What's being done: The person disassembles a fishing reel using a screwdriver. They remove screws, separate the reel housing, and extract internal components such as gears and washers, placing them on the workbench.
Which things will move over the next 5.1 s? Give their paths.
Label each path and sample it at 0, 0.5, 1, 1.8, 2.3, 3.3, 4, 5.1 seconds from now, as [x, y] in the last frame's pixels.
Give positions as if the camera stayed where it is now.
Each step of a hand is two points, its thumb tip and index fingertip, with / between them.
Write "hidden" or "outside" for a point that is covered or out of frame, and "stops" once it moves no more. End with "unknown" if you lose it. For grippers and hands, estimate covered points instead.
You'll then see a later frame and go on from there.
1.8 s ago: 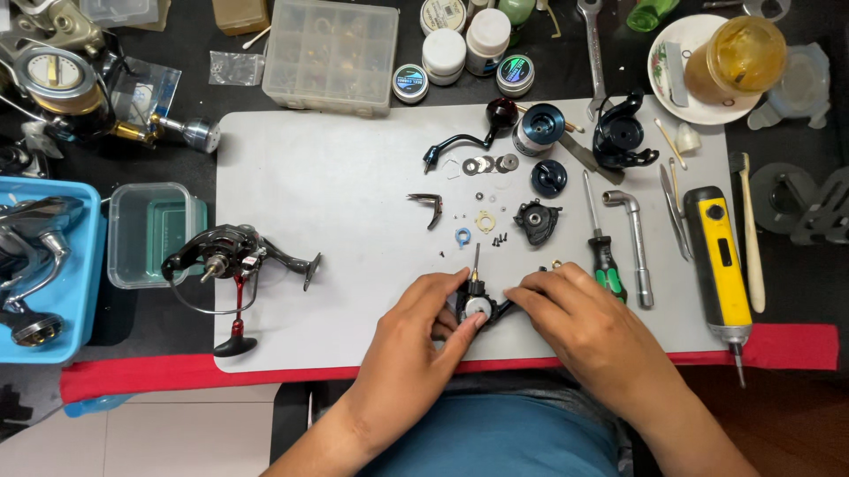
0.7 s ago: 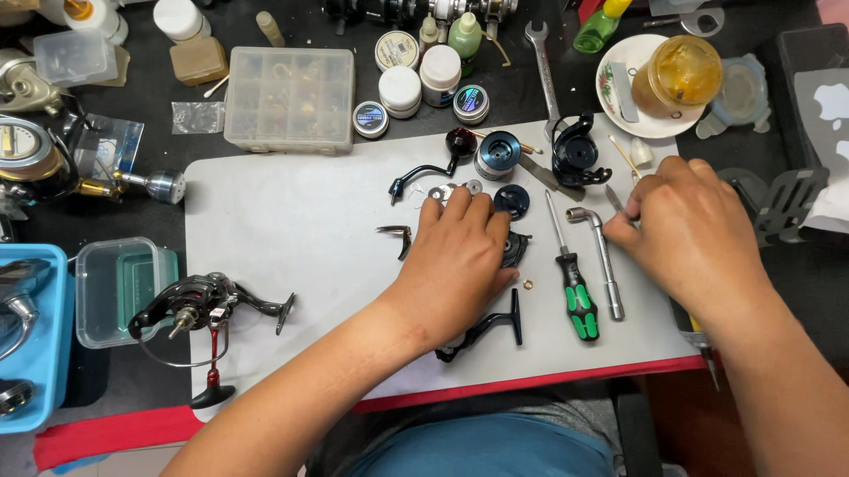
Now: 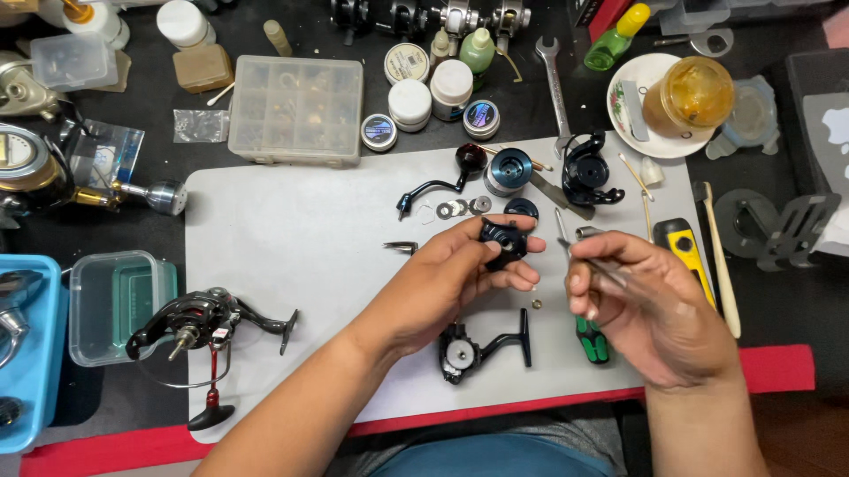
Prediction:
metal tweezers: [618, 278] [579, 256] [548, 262] [568, 248] [572, 262] [555, 285] [555, 262] [563, 258]
right hand: [610, 275]/[578, 253] [539, 258]/[563, 244] [521, 256]/[535, 250] [525, 258]/[528, 252] [534, 259]/[540, 249] [515, 270]/[520, 274] [517, 261]/[523, 254] [542, 256]/[536, 253]

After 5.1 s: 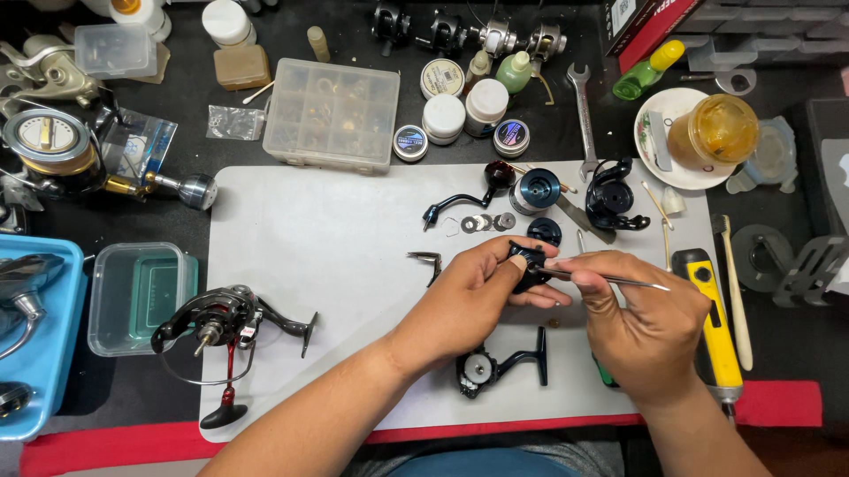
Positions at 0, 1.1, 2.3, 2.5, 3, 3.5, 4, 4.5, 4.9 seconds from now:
dark reel side cover: [528, 266] [528, 267] [575, 271] [590, 270] [527, 274] stops
metal tweezers: [605, 278] [626, 282] hidden hidden hidden hidden hidden hidden hidden
small silver ball bearing: hidden hidden [519, 269] [491, 234] [484, 222] [502, 225] [539, 251] [514, 262] [517, 269]
left hand: [523, 255]/[555, 250] [522, 254]/[557, 252] [511, 265]/[551, 244] [492, 229]/[521, 206] [485, 217]/[507, 188] [498, 224]/[517, 197] [512, 235]/[522, 206] [512, 272]/[507, 226] [518, 272]/[512, 227]
right hand: [576, 275]/[567, 270] [601, 268]/[575, 269] [571, 269]/[565, 250] [589, 266]/[598, 244] [529, 261]/[528, 250] [559, 248]/[558, 231] [531, 258]/[543, 236] [511, 270]/[525, 251] [535, 292]/[523, 260]

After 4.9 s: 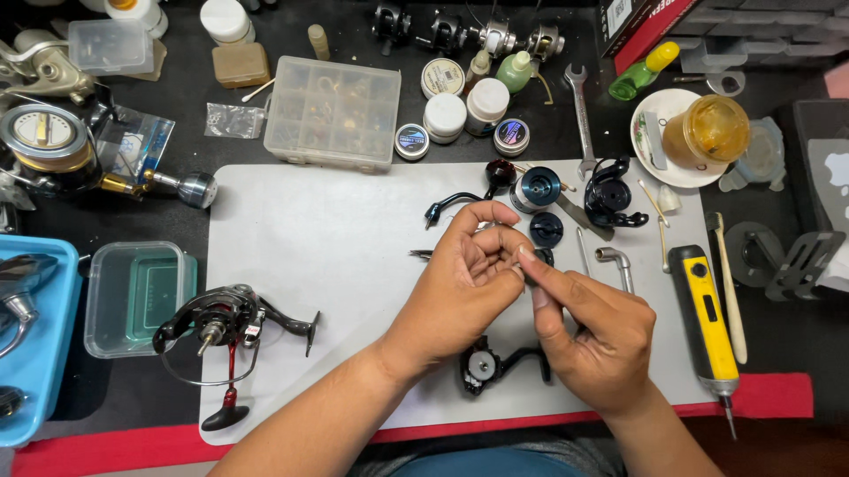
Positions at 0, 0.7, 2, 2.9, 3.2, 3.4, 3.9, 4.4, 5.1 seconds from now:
dark reel body with shaft and gear: [482, 364] [482, 364] [482, 364] [482, 364] [482, 364] [482, 364] [482, 364] [482, 364] [529, 367]
metal tweezers: hidden hidden hidden hidden hidden hidden [543, 323] [557, 356] [613, 389]
small silver ball bearing: [520, 266] [531, 279] [535, 283] [539, 283] [550, 279] [559, 277] [517, 300] stops
left hand: [522, 269]/[515, 225] [530, 289]/[515, 223] [531, 285]/[532, 237] [539, 286]/[536, 235] [543, 288]/[550, 221] [553, 291]/[563, 214] [431, 208]/[460, 190] [429, 207]/[467, 236] [467, 220]/[492, 217]
right hand: [538, 288]/[526, 257] [570, 296]/[554, 269] [556, 288]/[543, 276] [545, 288]/[539, 278] [554, 282]/[551, 272] [566, 280]/[568, 283] [527, 318]/[525, 302] [528, 358]/[523, 342] [579, 364]/[559, 340]

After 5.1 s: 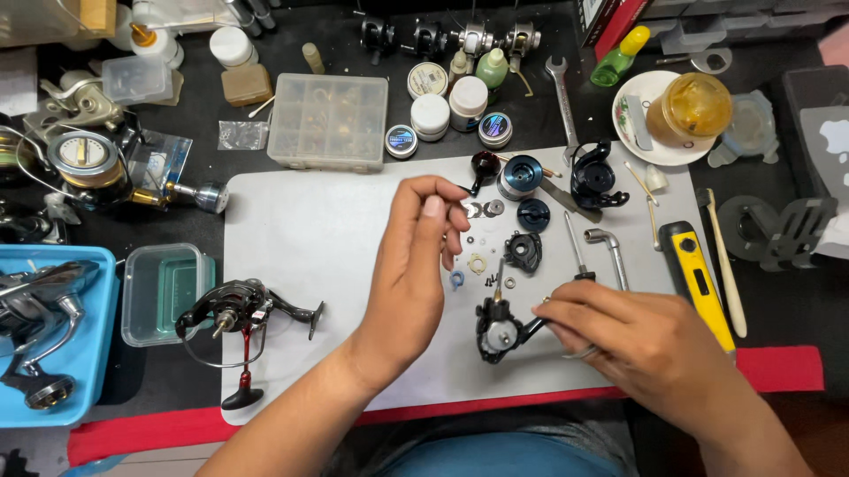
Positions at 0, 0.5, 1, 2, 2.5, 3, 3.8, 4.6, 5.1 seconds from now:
dark reel body with shaft and gear: [500, 334] [470, 265] [466, 257] [462, 290] [473, 296] [470, 291] [399, 246] [367, 241] [364, 243]
metal tweezers: [581, 351] [565, 282] [552, 316] [628, 282] [605, 292] stops
small metal sleeve: hidden hidden hidden hidden hidden hidden [544, 275] [493, 289] hidden
left hand: [435, 203]/[461, 200] [454, 235]/[509, 235] [445, 241]/[490, 250] [503, 300]/[485, 298] [505, 305]/[495, 291] [489, 303]/[487, 279] [437, 230]/[418, 239] [399, 212]/[387, 225] [408, 217]/[392, 226]
right hand: [558, 335]/[538, 314] [533, 264]/[515, 243] [527, 272]/[518, 259] [624, 304]/[622, 273] [552, 309]/[552, 283] [482, 303]/[486, 280] [552, 284]/[557, 273] [491, 309]/[489, 292] [487, 327]/[493, 306]

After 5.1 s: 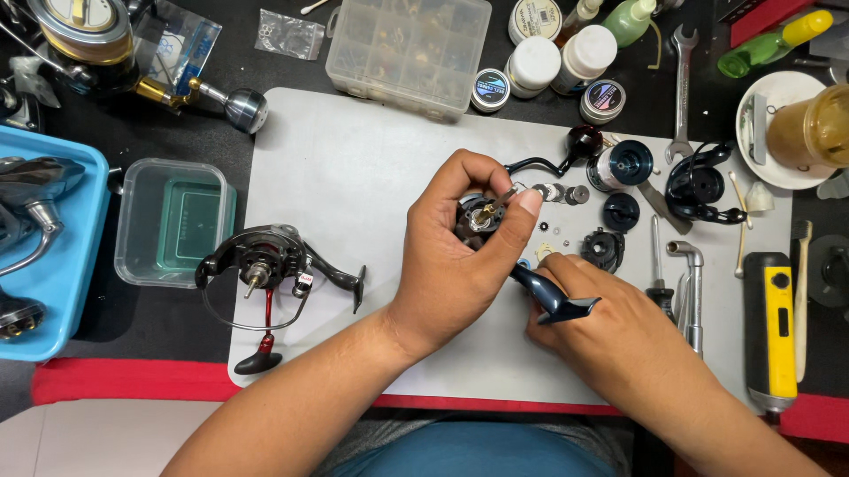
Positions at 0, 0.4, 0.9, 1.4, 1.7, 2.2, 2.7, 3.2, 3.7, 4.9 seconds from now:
dark reel body with shaft and gear: [480, 220] [516, 256] [547, 288] [555, 302] [552, 298] [548, 249] [570, 277] [556, 274] [553, 279] [554, 287]
green and black screwdriver: [659, 297] [659, 297] [745, 327] [829, 391] [824, 362] outside [829, 310] [838, 298] [777, 303] outside
left hand: [535, 196]/[508, 202] [583, 246]/[545, 263] [600, 276]/[568, 297] [608, 289]/[574, 306] [607, 289]/[571, 303] [600, 237]/[569, 254] [616, 259]/[584, 279] [594, 255]/[567, 280] [593, 262]/[567, 284] [599, 272]/[568, 292]
right hand: [541, 324]/[556, 304] [750, 298]/[755, 273] [675, 348]/[699, 309] [734, 425]/[707, 358] [720, 396]/[698, 337] [717, 320]/[704, 268] [709, 302]/[700, 285] [729, 314]/[730, 280] [655, 319]/[738, 335] [750, 304]/[701, 278]

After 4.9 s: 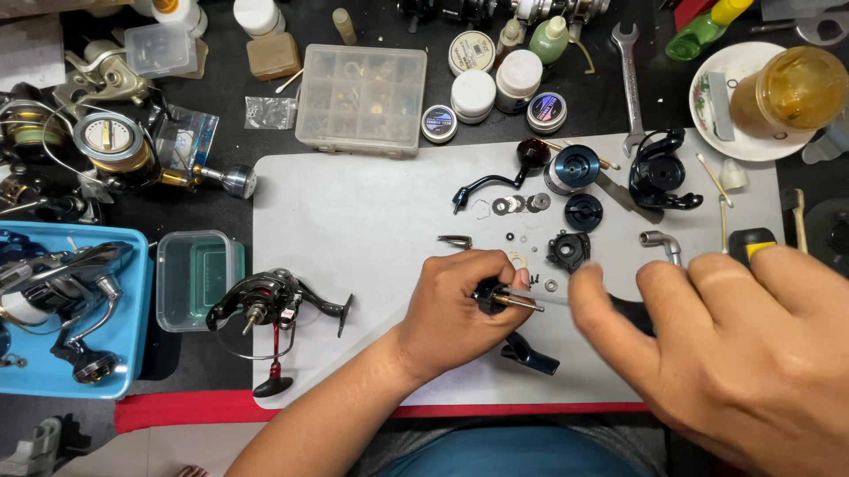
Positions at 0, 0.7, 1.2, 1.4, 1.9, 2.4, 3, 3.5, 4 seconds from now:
dark reel body with shaft and gear: [490, 295] [488, 293] [491, 293] [492, 294] [504, 316] [514, 307] [500, 260] [499, 257] [515, 278]
green and black screwdriver: [621, 313] [617, 311] [630, 303] [635, 302] [700, 315] [684, 328] [627, 302] [605, 294] [632, 332]
left hand: [528, 277]/[503, 298] [524, 273]/[501, 297] [527, 274]/[503, 295] [523, 276]/[507, 293] [530, 327]/[526, 315] [549, 320]/[535, 304] [531, 268]/[531, 257] [525, 265]/[525, 253] [542, 285]/[529, 268]
right hand: [619, 294]/[589, 274] [664, 296]/[615, 305] [673, 310]/[631, 292] [634, 319]/[663, 281] [686, 338]/[709, 305] [685, 354]/[692, 325] [662, 323]/[652, 268] [618, 330]/[623, 289] [625, 351]/[652, 347]

